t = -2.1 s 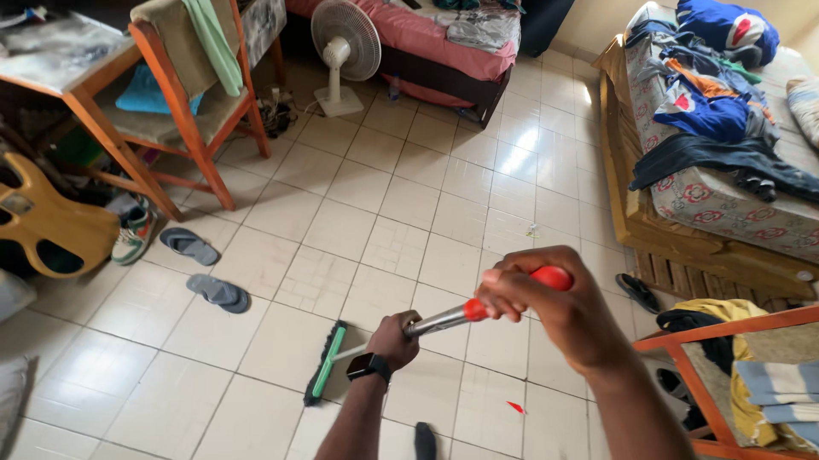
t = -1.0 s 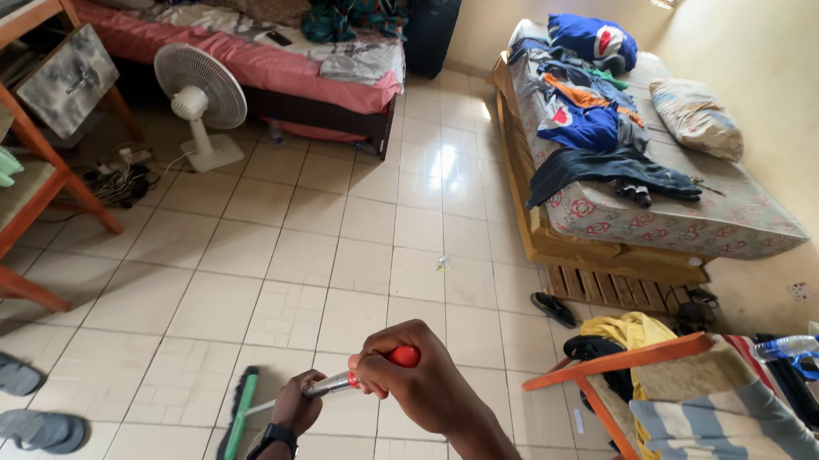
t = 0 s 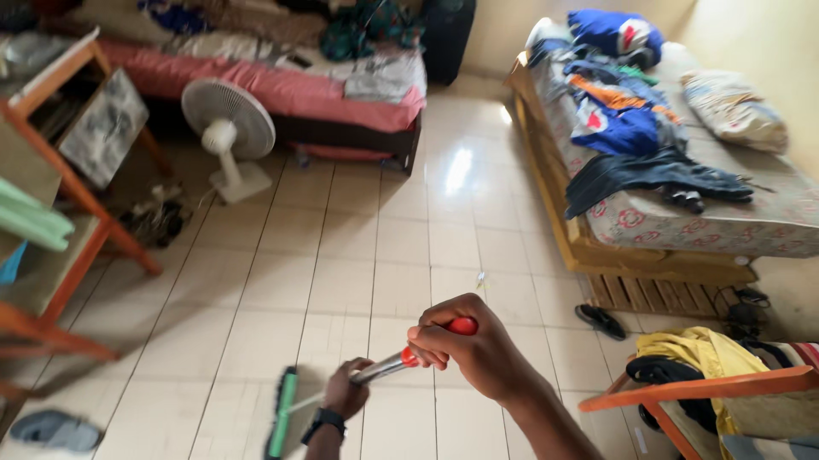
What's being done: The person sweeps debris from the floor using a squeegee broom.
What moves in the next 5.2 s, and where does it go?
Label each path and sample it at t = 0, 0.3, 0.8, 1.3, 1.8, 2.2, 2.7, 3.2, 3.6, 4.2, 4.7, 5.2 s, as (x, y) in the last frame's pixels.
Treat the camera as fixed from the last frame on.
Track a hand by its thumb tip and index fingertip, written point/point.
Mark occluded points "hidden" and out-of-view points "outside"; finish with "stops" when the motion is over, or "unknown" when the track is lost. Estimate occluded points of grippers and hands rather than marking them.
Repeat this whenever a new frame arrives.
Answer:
green squeegee broom with metal pole and red grip: (358, 376) (349, 343) (282, 331) (401, 322) (408, 297) (459, 316) (512, 301) (434, 245) (467, 228) (446, 214) (485, 239) (574, 287)
left hand: (362, 375)/(369, 364) (355, 349)/(358, 345) (308, 342)/(300, 328) (415, 338)/(411, 332) (405, 313)/(397, 318) (464, 324)/(458, 318) (483, 324)/(488, 318) (427, 272)/(418, 264) (457, 269)/(462, 262) (432, 248)/(435, 239) (477, 263)/(467, 258) (529, 324)/(528, 314)
right hand: (414, 333)/(440, 360) (360, 282)/(385, 313) (299, 320)/(312, 342) (447, 273)/(468, 302) (470, 281)/(466, 298) (508, 314)/(508, 324) (579, 253)/(599, 275) (485, 219)/(489, 236) (520, 164)/(527, 187) (476, 152)/(485, 171) (533, 213)/(539, 235) (685, 214)/(692, 235)

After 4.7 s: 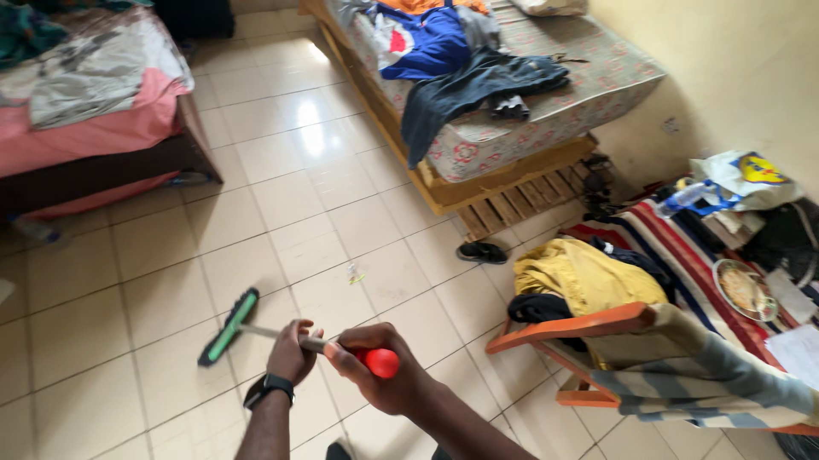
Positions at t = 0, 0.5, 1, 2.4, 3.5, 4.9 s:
green squeegee broom with metal pole and red grip: (305, 341) (438, 353) (389, 286) (400, 261) (546, 379) (530, 306)
left hand: (323, 335)/(310, 328) (414, 359)/(409, 346) (390, 291)/(375, 287) (408, 276)/(390, 272) (505, 364)/(498, 362) (504, 326)/(493, 324)
right hand: (331, 352)/(354, 376) (535, 319)/(553, 345) (434, 310)/(447, 320) (428, 285)/(441, 302) (693, 446)/outside (718, 303)/(657, 333)

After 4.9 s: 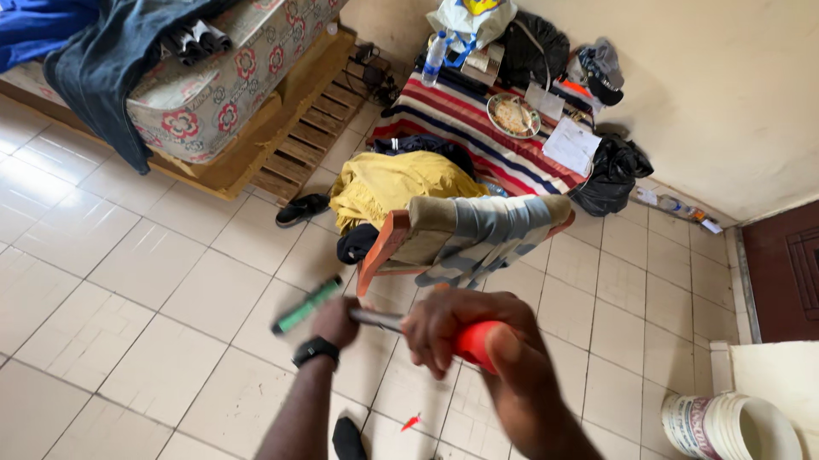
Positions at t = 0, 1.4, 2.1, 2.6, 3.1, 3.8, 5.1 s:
green squeegee broom with metal pole and red grip: (358, 314) (362, 348) (445, 380) (566, 435) outside outside outside
left hand: (369, 308)/(360, 312) (362, 328)/(356, 335) (425, 357)/(409, 361) (498, 394)/(496, 394) (403, 421)/(397, 420) (407, 409)/(405, 405) (456, 459)/outside
right hand: (493, 325)/(456, 369) (512, 421)/(483, 400) (613, 452)/outside outside outside outside outside

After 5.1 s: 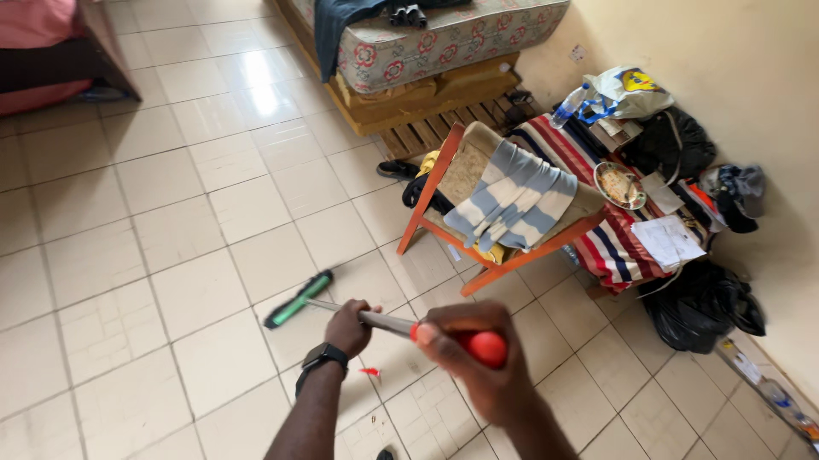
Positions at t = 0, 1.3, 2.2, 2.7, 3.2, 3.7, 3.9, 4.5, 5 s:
green squeegee broom with metal pole and red grip: (366, 317) (286, 358) (120, 381) (164, 411) outside (243, 450) (297, 451) outside outside
left hand: (380, 307)/(371, 318) (318, 341)/(311, 342) (195, 362)/(183, 365) (246, 385)/(244, 385) (129, 435)/(111, 452) (273, 416)/(270, 412) (314, 404)/(309, 407) (260, 451)/outside (286, 418)/(290, 417)
right hand: (429, 331)/(432, 340) (311, 383)/(324, 384) (91, 421)/(122, 455) outside outside (308, 444)/outside (390, 451)/outside outside outside

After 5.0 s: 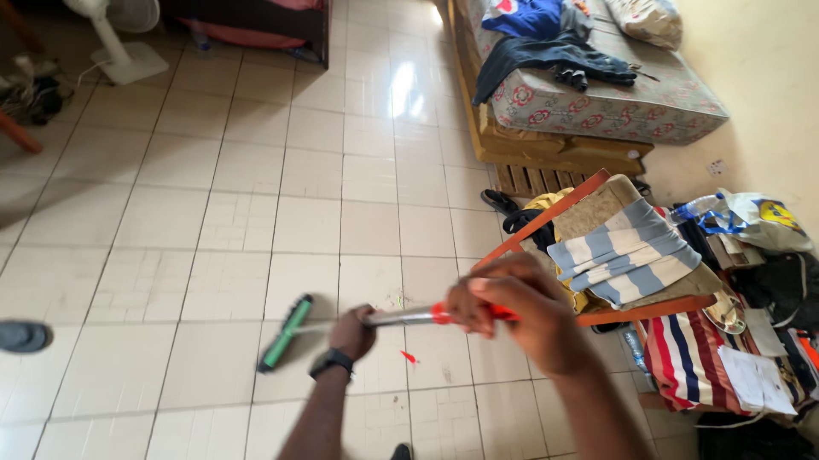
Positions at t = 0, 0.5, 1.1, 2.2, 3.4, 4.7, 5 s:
green squeegee broom with metal pole and red grip: (371, 319) (302, 294) (280, 337) outside outside outside outside
left hand: (376, 316)/(376, 318) (324, 283)/(314, 294) (304, 326)/(299, 326) (201, 450)/(189, 456) outside outside (356, 451)/(348, 436)
right hand: (490, 282)/(482, 299) (364, 306)/(366, 331) (349, 330)/(348, 355) outside outside outside outside

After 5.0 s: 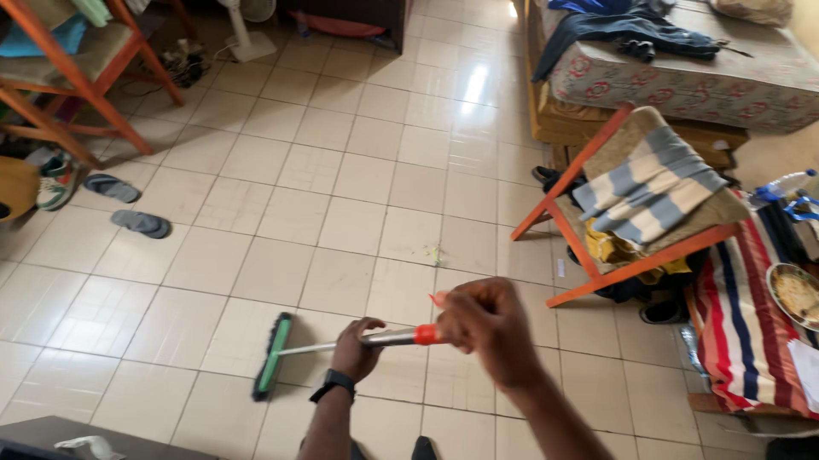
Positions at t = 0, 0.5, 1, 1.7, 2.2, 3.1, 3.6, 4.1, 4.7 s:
green squeegee broom with metal pole and red grip: (366, 340) (495, 333) (340, 333) (336, 282) (287, 241) (368, 261) (403, 233) (437, 238) (422, 193)
left hand: (385, 337)/(380, 325) (479, 325)/(473, 334) (345, 323)/(328, 325) (374, 293)/(370, 284) (327, 266)/(330, 262) (396, 285)/(399, 283) (410, 251)/(400, 247) (441, 250)/(437, 247) (422, 229)/(425, 227)
right hand: (440, 293)/(467, 336) (641, 274)/(669, 328) (396, 334)/(396, 354) (382, 242)/(402, 274) (248, 195)/(257, 224) (410, 237)/(417, 260) (436, 215)/(436, 232) (482, 222)/(488, 246) (455, 125)/(457, 151)

